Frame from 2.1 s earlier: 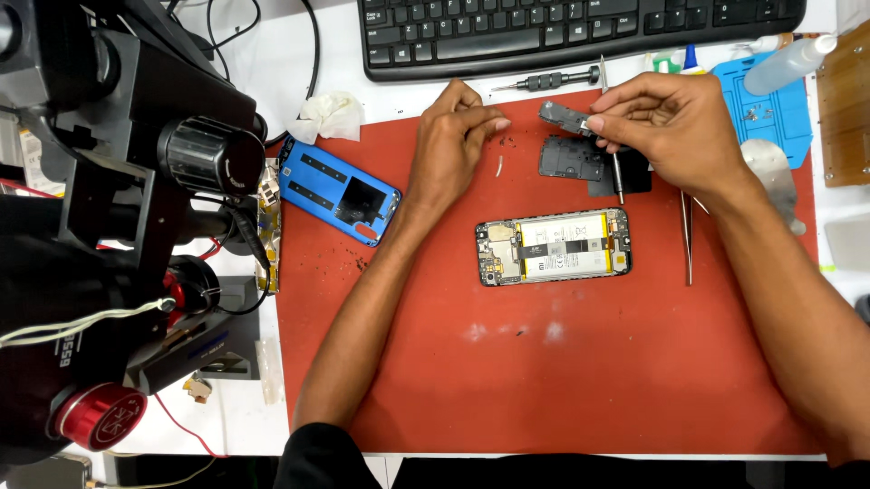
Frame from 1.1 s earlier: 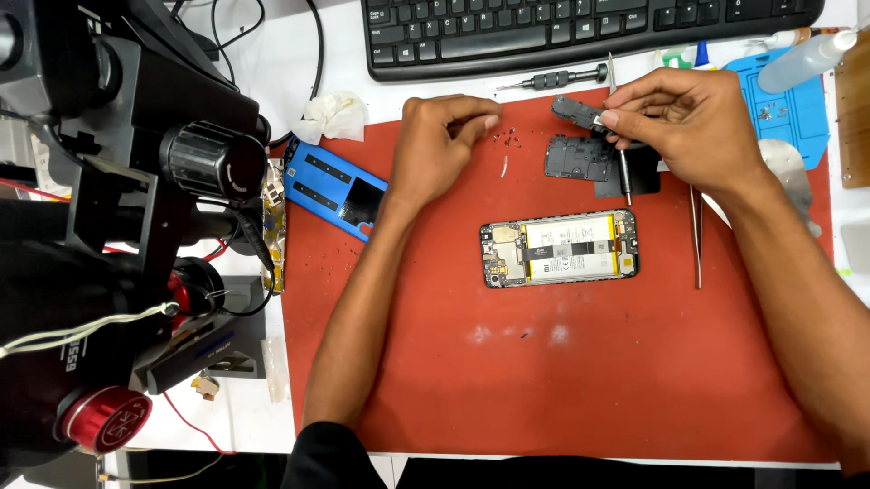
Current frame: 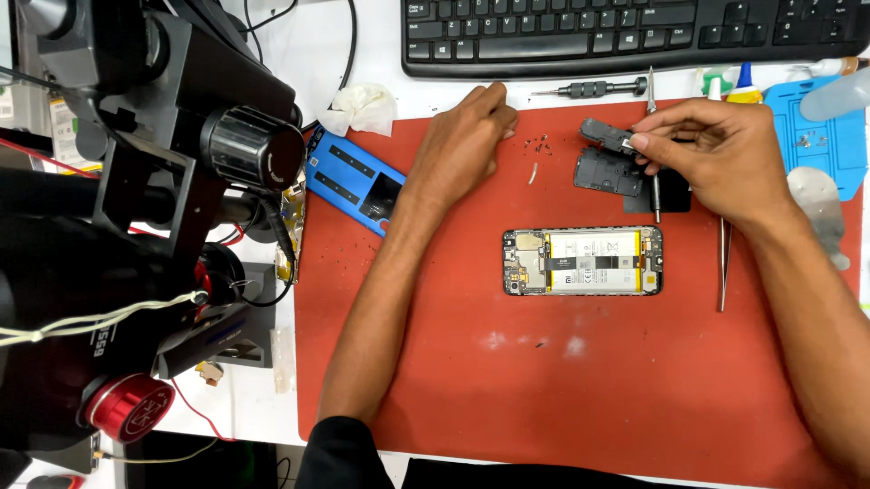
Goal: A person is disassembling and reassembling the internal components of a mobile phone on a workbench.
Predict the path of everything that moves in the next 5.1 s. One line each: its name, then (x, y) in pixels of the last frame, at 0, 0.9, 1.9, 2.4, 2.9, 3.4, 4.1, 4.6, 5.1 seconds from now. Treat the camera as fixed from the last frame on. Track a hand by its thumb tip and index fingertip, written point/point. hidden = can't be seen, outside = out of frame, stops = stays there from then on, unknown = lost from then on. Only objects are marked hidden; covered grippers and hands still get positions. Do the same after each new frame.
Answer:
opened phone body with white battery: (582, 261) (582, 261) (593, 261) (562, 273) (554, 278) stops
small black speaker module: (609, 136) (615, 157) (659, 168) (631, 170) (571, 196) (550, 210) stops
left hand: (483, 133)/(492, 135) (604, 156)/(602, 141) (617, 298)/(611, 226) (596, 241)/(522, 206) (559, 231)/(492, 210) (521, 217)/(527, 202) (529, 216)/(533, 205) stops
right hand: (633, 142)/(638, 131) (625, 189)/(626, 138) (678, 168)/(674, 145) (664, 182)/(653, 154) (604, 195)/(602, 181) (578, 216)/(573, 200) (576, 214)/(575, 206) (580, 221)/(581, 216) (577, 212)/(576, 200)

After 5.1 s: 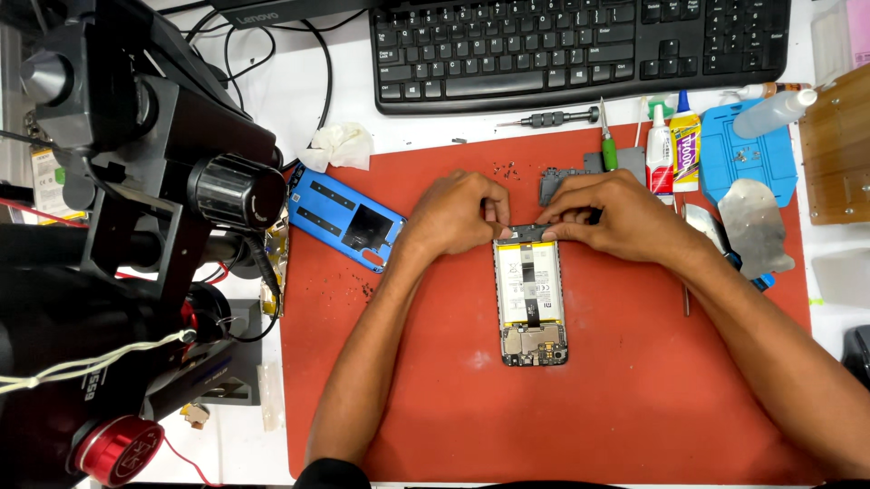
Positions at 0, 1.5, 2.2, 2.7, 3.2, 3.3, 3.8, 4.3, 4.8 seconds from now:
small black speaker module: (525, 234) (525, 234) (529, 234) (546, 238) hidden hidden hidden (528, 349) (525, 349)
black motherboard cover plate: (561, 181) (561, 181) (588, 184) (624, 144) (601, 168) (602, 164) (597, 162) (553, 231) (572, 178)
left hand: (501, 235)/(505, 230) (513, 242)/(508, 227) (524, 261)/(516, 225) (513, 309)/(572, 280) (541, 335)/(529, 254) (552, 329)/(517, 256) (575, 290)/(501, 295) (520, 261)/(464, 248) (492, 194)/(489, 188)
right hand: (547, 234)/(544, 223) (541, 237)/(548, 229) (574, 203)/(571, 158) (619, 152)/(630, 124) (605, 173)/(612, 164) (606, 167)/(613, 158) (641, 173)/(630, 149) (573, 242)/(555, 212) (596, 182)/(585, 152)

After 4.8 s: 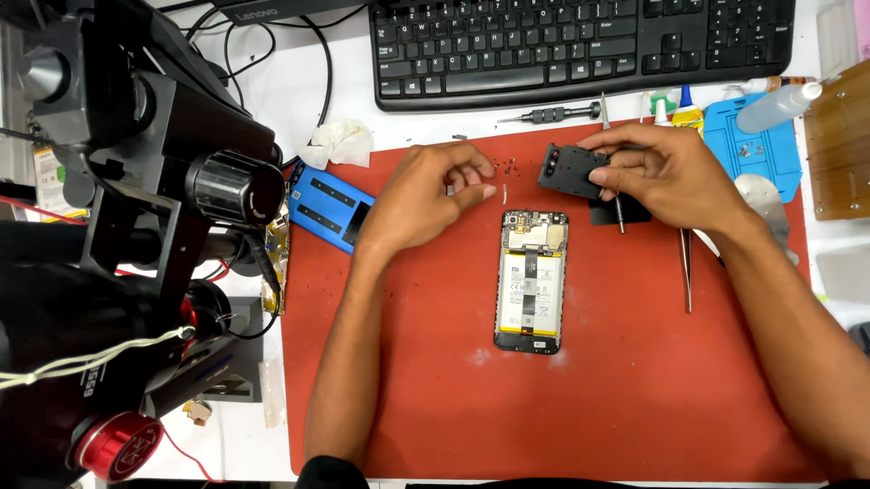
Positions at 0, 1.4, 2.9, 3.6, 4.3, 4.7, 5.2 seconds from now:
black motherboard cover plate: (572, 171) (580, 188) (533, 235) stops
left hand: (491, 187)/(488, 182) (400, 161)/(399, 164) (518, 235)/(517, 219) (516, 255)/(519, 223) (511, 255)/(497, 215) (505, 250)/(498, 218) (505, 248)/(501, 217)
right hand: (596, 176)/(585, 145) (610, 188)/(600, 167) (560, 230)/(545, 217) (555, 259)/(534, 221) (556, 260)/(538, 219) (560, 257)/(546, 219) (558, 255)/(551, 217)

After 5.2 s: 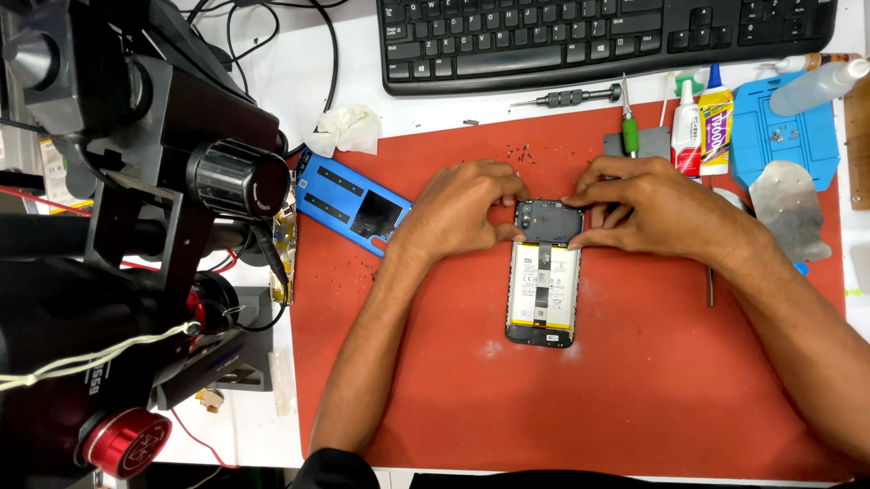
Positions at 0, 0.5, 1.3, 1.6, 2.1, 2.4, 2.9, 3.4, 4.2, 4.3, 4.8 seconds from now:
left hand: (520, 239)/(516, 206) (533, 236)/(546, 211) (536, 233)/(539, 215) (539, 236)/(536, 216) (541, 239)/(541, 216) (543, 238)/(545, 212) (522, 243)/(515, 199) (513, 205)/(520, 201) (523, 232)/(519, 204) (529, 234)/(523, 203) (539, 242)/(540, 219)
right hand: (575, 246)/(568, 206) (572, 240)/(555, 206) (570, 233)/(560, 199) (566, 235)/(563, 204) (574, 228)/(580, 201) (569, 215)/(577, 206) (561, 218)/(547, 200) (548, 239)/(551, 213) (555, 228)/(550, 208) (560, 226)/(555, 204) (572, 237)/(570, 213)

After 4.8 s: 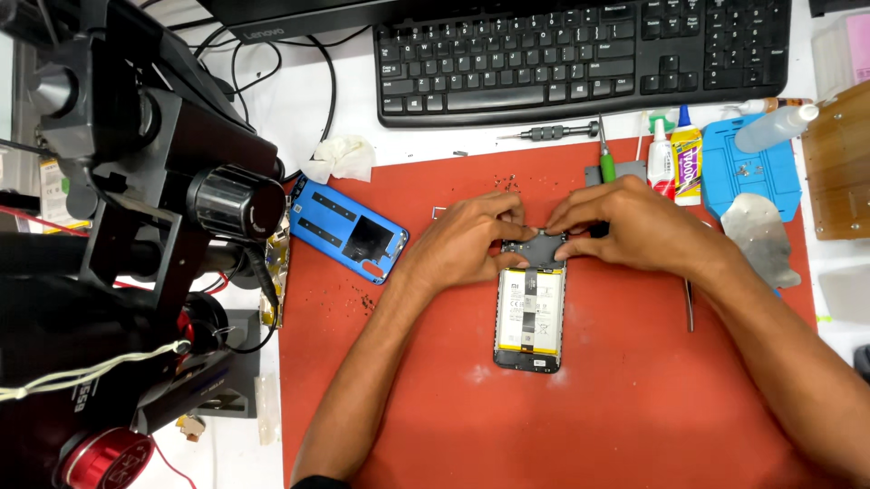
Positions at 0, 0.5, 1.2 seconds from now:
small black speaker module: (526, 363) (543, 368) (541, 368)
left hand: (524, 268)/(525, 246) (521, 275)/(527, 244) (513, 217)/(496, 221)
right hand: (556, 264)/(554, 241) (591, 170)/(577, 176) (588, 168)/(617, 157)

